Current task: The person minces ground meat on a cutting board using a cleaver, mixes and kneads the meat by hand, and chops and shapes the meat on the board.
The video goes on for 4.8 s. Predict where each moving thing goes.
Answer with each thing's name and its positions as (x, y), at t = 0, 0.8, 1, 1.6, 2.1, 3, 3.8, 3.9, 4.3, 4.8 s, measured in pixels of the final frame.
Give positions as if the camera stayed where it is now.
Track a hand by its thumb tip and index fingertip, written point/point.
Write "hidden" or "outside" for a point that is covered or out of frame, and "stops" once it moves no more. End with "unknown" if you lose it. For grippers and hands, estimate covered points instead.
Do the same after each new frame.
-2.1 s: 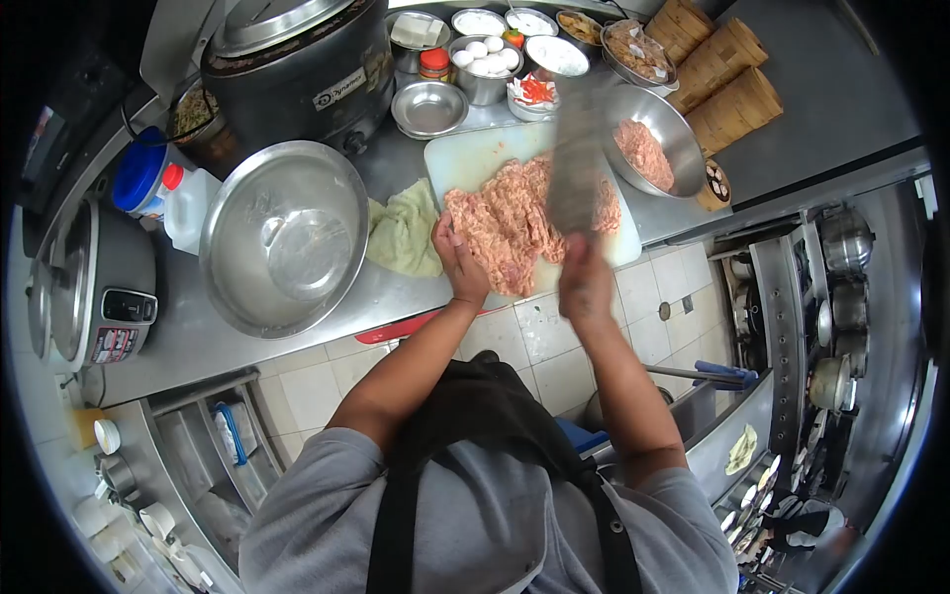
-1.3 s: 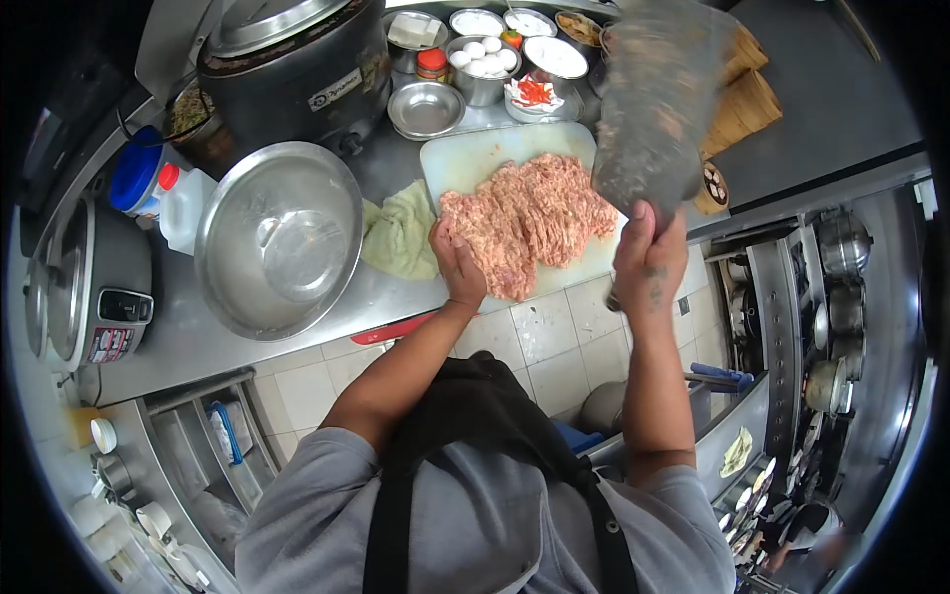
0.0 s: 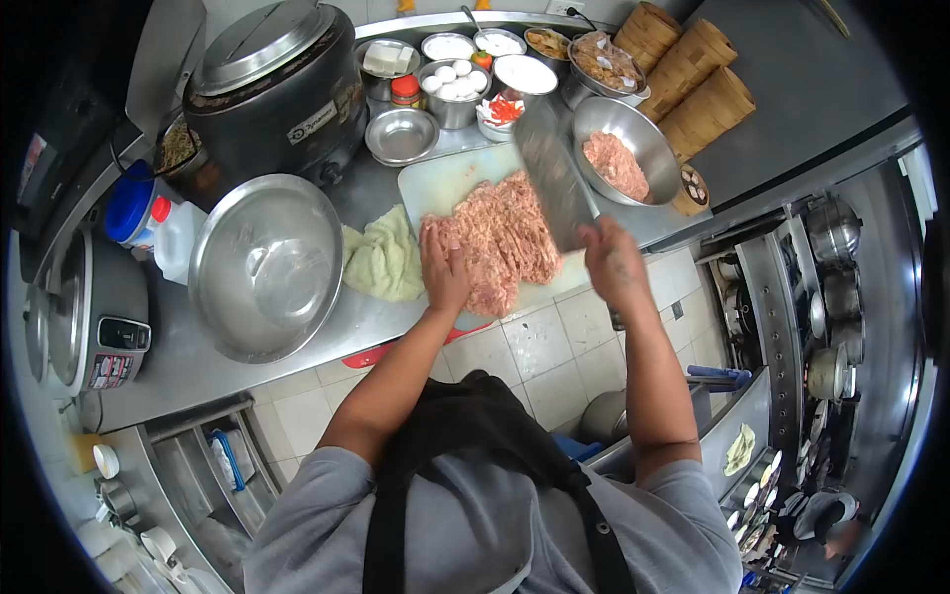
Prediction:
steel meat cleaver: (555, 178) (539, 225) (569, 195) (607, 267) (578, 212) (604, 254) (526, 181) (520, 168) (504, 214) (566, 151)
large mound of pink minced meat: (493, 241) (503, 238) (498, 236) (516, 232) (513, 226) (503, 231) (500, 206) (505, 198) (489, 238) (506, 220)
left hand: (455, 243)/(435, 223) (455, 244)/(433, 223) (454, 242)/(433, 221) (454, 245)/(435, 224) (449, 244)/(433, 224) (455, 261)/(429, 238) (484, 227)/(444, 222) (486, 216)/(449, 213) (443, 242)/(428, 238) (413, 132)/(420, 130)
right hand: (586, 229)/(592, 235) (565, 267)/(571, 269) (598, 248)/(603, 260) (615, 297)/(614, 311) (594, 235)/(596, 237) (624, 279)/(623, 302) (555, 213)/(556, 217) (558, 195)/(561, 199) (560, 254)/(559, 244) (594, 214)/(603, 222)

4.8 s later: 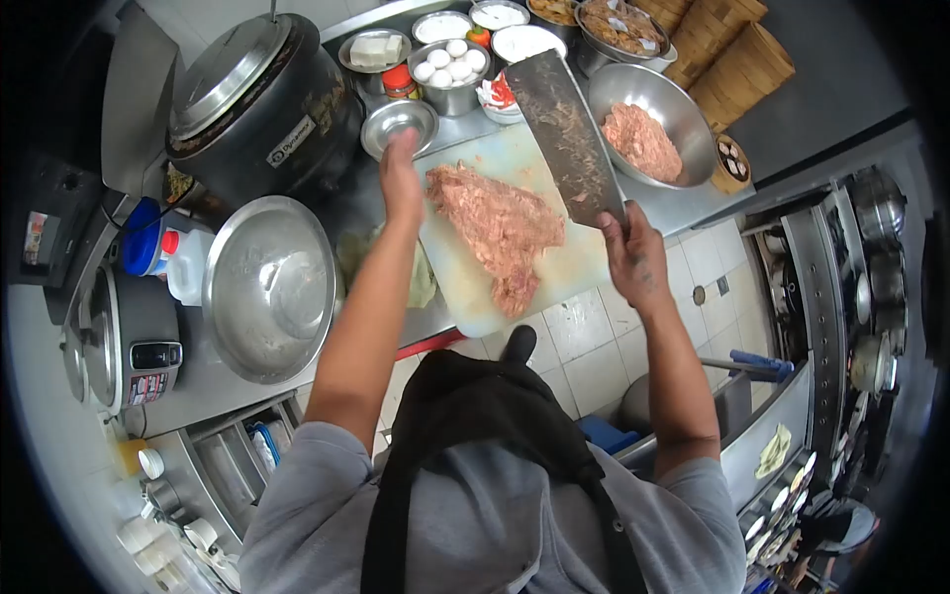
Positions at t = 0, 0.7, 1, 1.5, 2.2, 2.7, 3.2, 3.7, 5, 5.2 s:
steel meat cleaver: (566, 140) (518, 308) (537, 263) (599, 208) (609, 193) (667, 82) (614, 137) (646, 151) (635, 188) (598, 221)
large mound of pink minced meat: (500, 229) (498, 223) (507, 214) (535, 185) (555, 211) (529, 211) (526, 213) (516, 215) (532, 215) (530, 216)
left hand: (394, 136)/(407, 129) (488, 160)/(476, 171) (481, 169)/(475, 179) (492, 193)/(474, 188) (561, 214)/(535, 170) (493, 224)/(464, 198) (492, 228)/(464, 201) (489, 229)/(462, 203) (486, 228)/(463, 204) (481, 220)/(463, 201)
right hand: (603, 216)/(616, 223) (580, 311)/(592, 301) (596, 260)/(608, 251) (653, 206)/(662, 201) (645, 240)/(646, 239) (694, 178)/(693, 180) (653, 204)/(655, 208) (661, 226)/(665, 230) (669, 246)/(673, 249) (629, 256)/(636, 253)

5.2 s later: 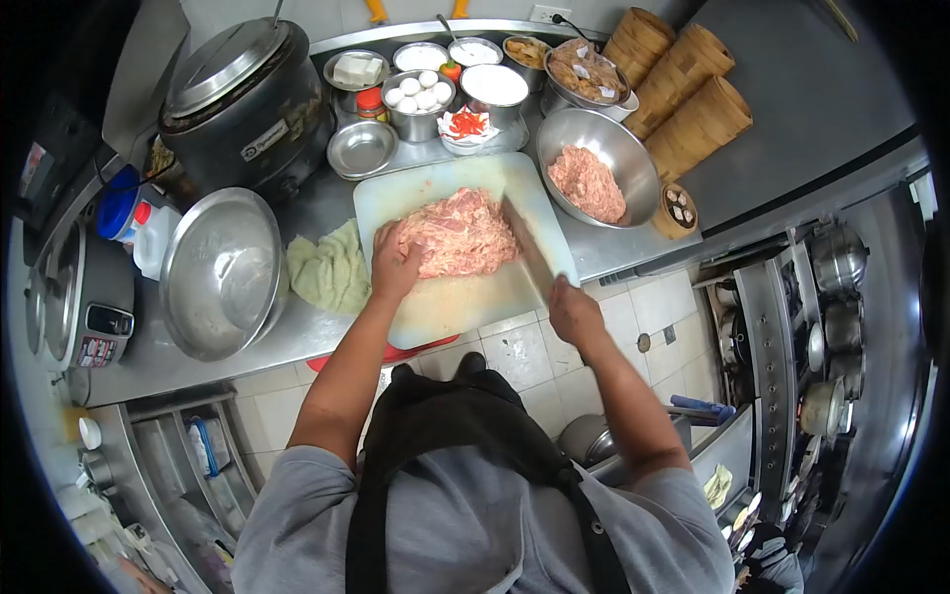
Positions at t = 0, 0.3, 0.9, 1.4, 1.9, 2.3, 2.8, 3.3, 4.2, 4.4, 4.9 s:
steel meat cleaver: (528, 249) (568, 175) (544, 215) (563, 215) (527, 197) (603, 111) (608, 104) (627, 113) (562, 105) (572, 148) (600, 137)
left hand: (419, 238)/(406, 219) (415, 238)/(405, 221) (415, 241)/(404, 225) (415, 239)/(404, 223) (411, 240)/(404, 222) (409, 241)/(401, 221) (405, 238)/(399, 225) stops
right hand: (555, 284)/(563, 283) (570, 249)/(576, 250) (576, 257)/(578, 263) (573, 278)/(582, 277) (539, 258)/(545, 255) (584, 203)/(591, 202) (570, 202)/(564, 210) (578, 203)/(577, 209) (586, 202)/(588, 212) (545, 230)/(551, 229) (556, 221)/(564, 217)

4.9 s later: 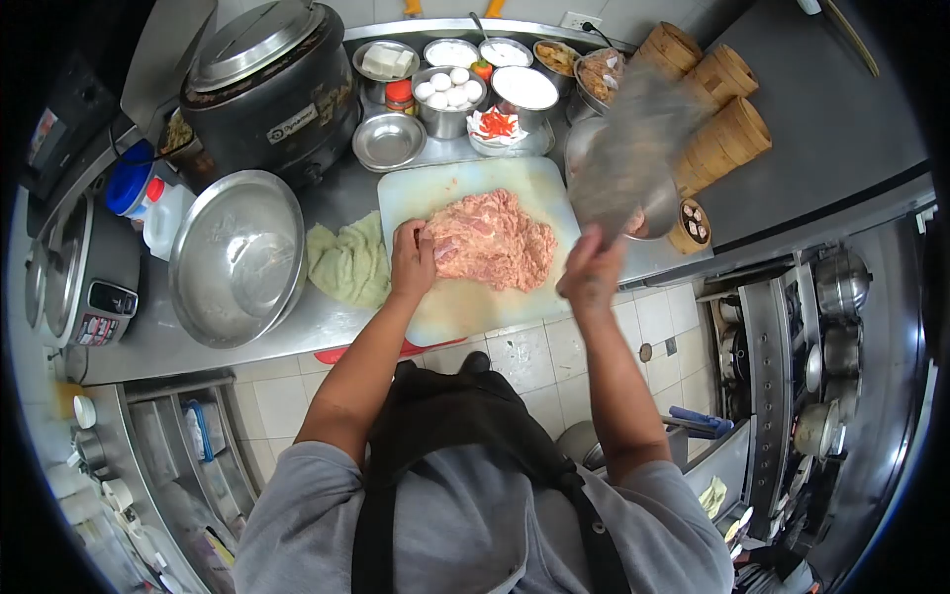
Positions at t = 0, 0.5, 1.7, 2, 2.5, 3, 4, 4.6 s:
steel meat cleaver: (635, 151) (604, 147) (549, 263) (662, 188) (666, 167) (653, 116) (590, 113) (625, 141)
left hand: (426, 234)/(422, 225) (426, 235)/(422, 223) (427, 231)/(423, 220) (427, 236)/(423, 224) (418, 236)/(416, 224) (405, 217)/(407, 206) (365, 289)/(365, 284) (370, 290)/(372, 285)
right hand: (587, 230)/(594, 226) (574, 236)/(582, 234) (575, 299)/(579, 309) (633, 275)/(636, 281) (620, 264)/(620, 271) (631, 216)/(624, 229) (592, 214)/(597, 218) (570, 226)/(581, 225)

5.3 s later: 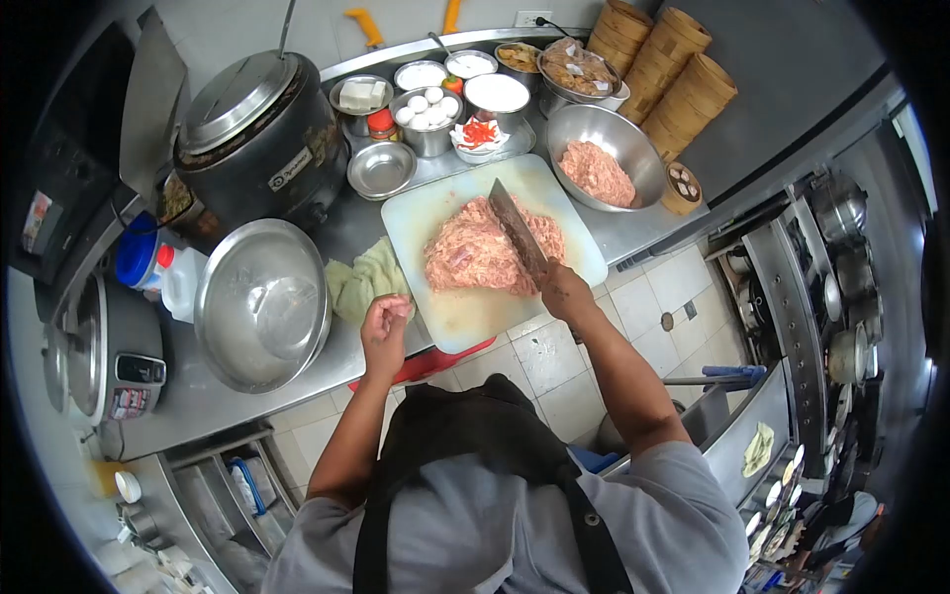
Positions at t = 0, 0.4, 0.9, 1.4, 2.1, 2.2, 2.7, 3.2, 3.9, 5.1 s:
steel meat cleaver: (518, 233) (510, 238) (510, 238) (510, 238) (499, 240) (499, 238) (529, 194) (558, 151) (484, 215) (515, 151)
left hand: (402, 308)/(402, 303) (399, 319)/(396, 310) (396, 339)/(393, 331) (393, 339)/(390, 332) (404, 315)/(400, 304) (409, 300)/(403, 289) (399, 301)/(394, 289) (391, 318)/(388, 311) (377, 341)/(376, 332) (418, 290)/(411, 271)
right hand: (543, 276)/(546, 274) (570, 259)/(579, 251) (597, 273)/(603, 264) (587, 280)/(597, 269) (524, 295)/(540, 267) (519, 281)/(532, 273) (534, 269)/(542, 269) (526, 246)/(532, 246) (512, 253)/(518, 252) (517, 239)/(525, 238)

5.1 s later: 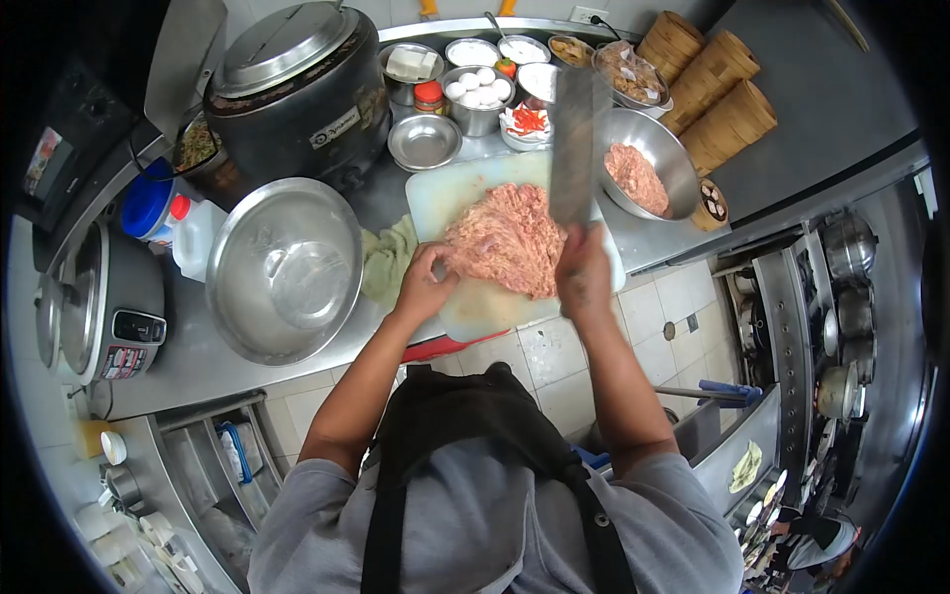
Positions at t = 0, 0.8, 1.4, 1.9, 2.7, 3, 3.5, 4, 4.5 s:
steel meat cleaver: (574, 146) (536, 157) (598, 165) (555, 313) (535, 268) (533, 255) (565, 286) (545, 266) (544, 249)
left hand: (457, 272)/(452, 252) (450, 276)/(447, 260) (478, 298)/(462, 253) (478, 279)/(466, 221) (478, 233)/(463, 209) (476, 222)/(463, 207) (487, 253)/(459, 219) (493, 227)/(465, 201) (494, 205)/(467, 183)
right hand: (574, 234)/(579, 234) (567, 216)/(573, 219) (608, 229)/(611, 241) (610, 328)/(627, 322) (592, 254)/(606, 243) (590, 238)/(603, 226) (615, 276)/(631, 269) (598, 247)/(611, 235) (595, 229)/(609, 220)

